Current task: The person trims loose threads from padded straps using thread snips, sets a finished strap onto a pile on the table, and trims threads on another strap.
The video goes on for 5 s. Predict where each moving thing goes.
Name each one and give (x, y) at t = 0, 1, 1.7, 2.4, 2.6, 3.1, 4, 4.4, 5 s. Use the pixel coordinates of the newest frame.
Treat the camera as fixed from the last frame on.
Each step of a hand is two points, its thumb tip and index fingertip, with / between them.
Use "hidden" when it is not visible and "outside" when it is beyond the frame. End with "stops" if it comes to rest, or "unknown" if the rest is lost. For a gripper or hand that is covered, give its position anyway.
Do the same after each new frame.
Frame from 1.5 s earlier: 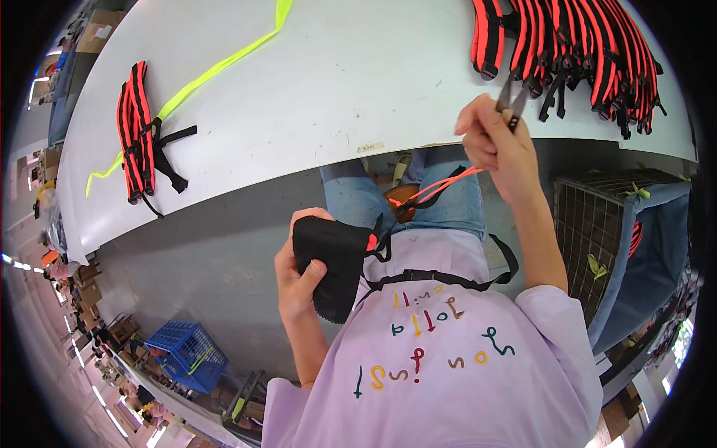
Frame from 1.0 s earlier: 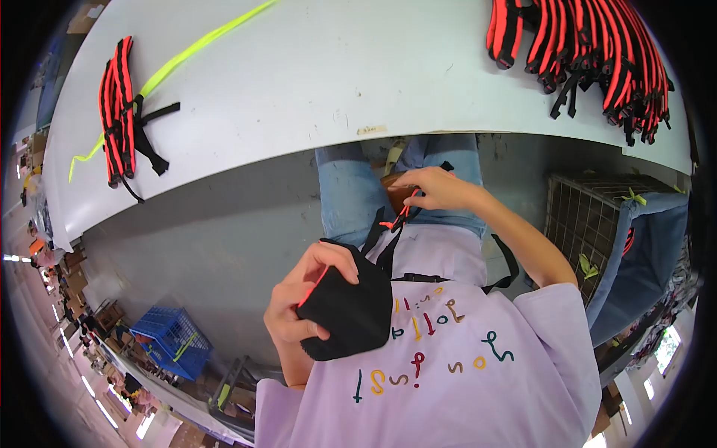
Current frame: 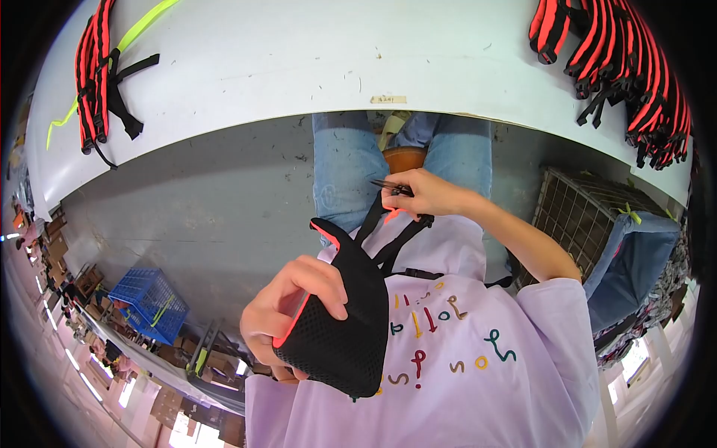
orange and black padded strap: (342, 314) (345, 234) (400, 187) (466, 159) (451, 173) (441, 167) (416, 183) (414, 184) (436, 173)
black thread snips with orange cord: (398, 188) (437, 151) (483, 157) (517, 163) (528, 158) (593, 172) hidden hidden (486, 157)
left hand: (310, 381)/(303, 340) (315, 255)/(326, 173) (390, 151)/(406, 113) (458, 96)/(470, 105) (445, 112)/(457, 121) (448, 140)/(440, 112) (413, 150)/(407, 122) (412, 148)/(404, 119) (430, 157)/(418, 126)
right hand: (387, 206)/(392, 205) (418, 174)/(412, 179) (479, 187)/(485, 162) (498, 165)/(493, 172) (511, 160)/(509, 170) (579, 161)/(550, 180) unknown

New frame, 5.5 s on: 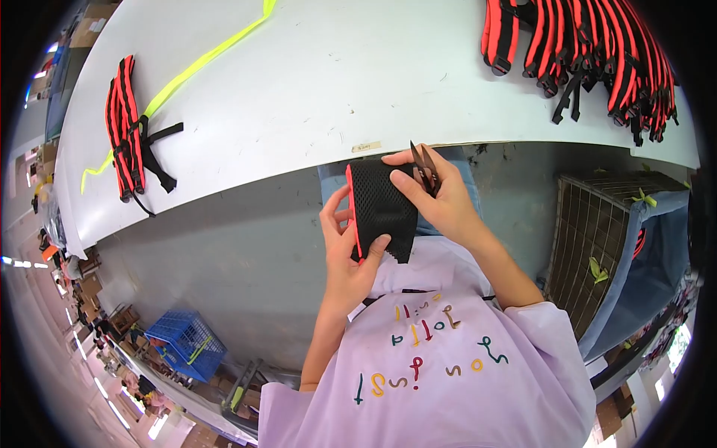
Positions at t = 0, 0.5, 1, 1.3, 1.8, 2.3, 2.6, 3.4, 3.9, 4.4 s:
orange and black padded strap: (381, 205) (375, 210) (369, 212) (371, 212) (370, 211) (361, 159) (329, 108) (95, 116) (124, 122) (124, 122)
black thread snips with orange cord: (425, 171) (434, 180) (416, 203) (424, 201) (435, 193) (432, 168) (356, 13) (338, 73) (336, 74) (548, 50)
left hand: (389, 237)/(383, 216) (387, 230)/(381, 212) (382, 229)/(379, 211) (383, 230)/(379, 210) (381, 230)/(374, 211) (361, 209)/(338, 188) (328, 223)/(277, 178) (105, 141)/(84, 149) (173, 147)/(165, 142) (376, 160)/(382, 156)
right hand: (395, 178)/(390, 167) (415, 189)/(422, 186) (409, 216)/(419, 195) (415, 211)/(426, 194) (415, 216)/(425, 190) (388, 163)/(392, 149) (326, 16)/(329, 43) (336, 75)/(336, 70) (330, 74)/(334, 71) (527, 28)/(531, 42)

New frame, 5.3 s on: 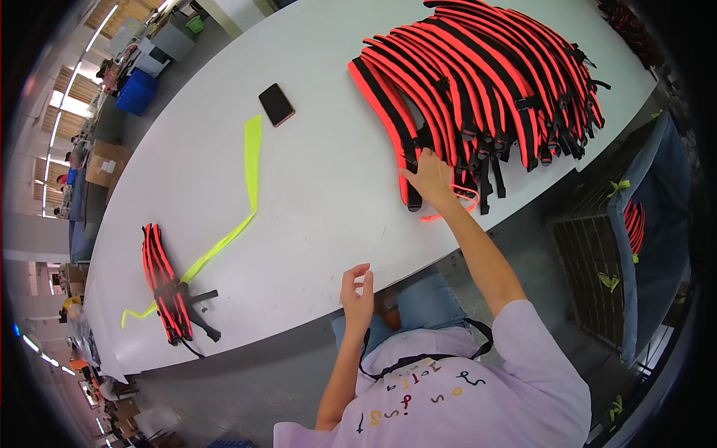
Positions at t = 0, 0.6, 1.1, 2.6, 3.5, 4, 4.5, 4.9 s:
black thread snips with orange cord: hidden hidden (447, 249) (460, 122) (380, 198) (422, 161) (370, 271) (369, 307)
orange and black padded strap: (394, 125) (400, 173) (383, 197) (328, 154) (333, 277) (331, 320) (346, 305) (344, 323)
orange and black padded strap: (406, 103) (406, 103) (406, 103) (406, 103) (365, 151) (399, 132) (430, 168) (430, 168)
left hand: (368, 273)/(366, 268) (348, 283)/(354, 274) (388, 200)/(392, 197) (328, 167)/(363, 167) (347, 332)/(350, 333) (349, 365)/(351, 365) (350, 355)/(340, 344) (330, 314)/(331, 317)
right hand: (401, 175)/(426, 155) (412, 234)/(425, 221) (431, 253)/(451, 224) (458, 137)/(460, 98) (384, 196)/(378, 180) (417, 167)/(415, 154) (352, 277)/(356, 287) (349, 315)/(356, 311)

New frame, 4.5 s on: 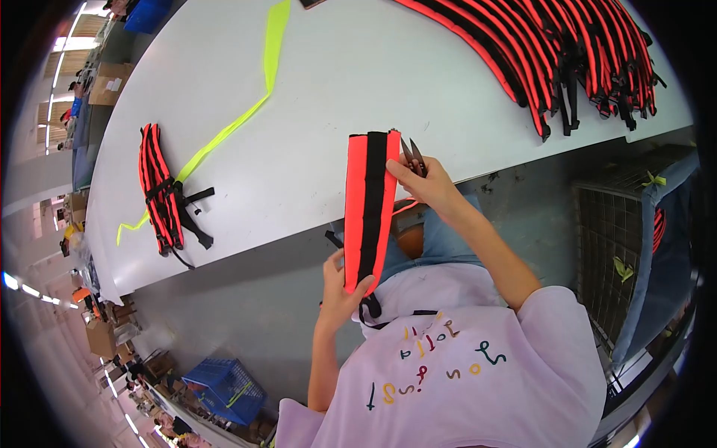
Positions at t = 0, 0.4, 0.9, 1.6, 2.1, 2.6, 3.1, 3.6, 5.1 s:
black thread snips with orange cord: (414, 161) (409, 207) (418, 231) (407, 233) (410, 236) (424, 205) (396, 200) (403, 249) (401, 247)
orange and black padded strap: (370, 207) (366, 228) (377, 236) (381, 235) (380, 235) (390, 234) (375, 243) (371, 241) (379, 233)
left hand: (367, 274)/(356, 257) (356, 209)/(356, 215) (355, 213)/(366, 212) (363, 212)/(372, 212) (363, 211)/(373, 214) (373, 212)/(383, 215) (366, 235)/(376, 245) (358, 228)/(373, 238) (366, 219)/(380, 229)
right hand: (391, 165)/(392, 181) (382, 214)/(390, 211) (414, 239)/(422, 224) (408, 242)/(414, 228) (412, 242)/(419, 229) (400, 204)/(408, 210) (378, 205)/(395, 217) (402, 260)/(409, 242) (407, 253)/(408, 239)

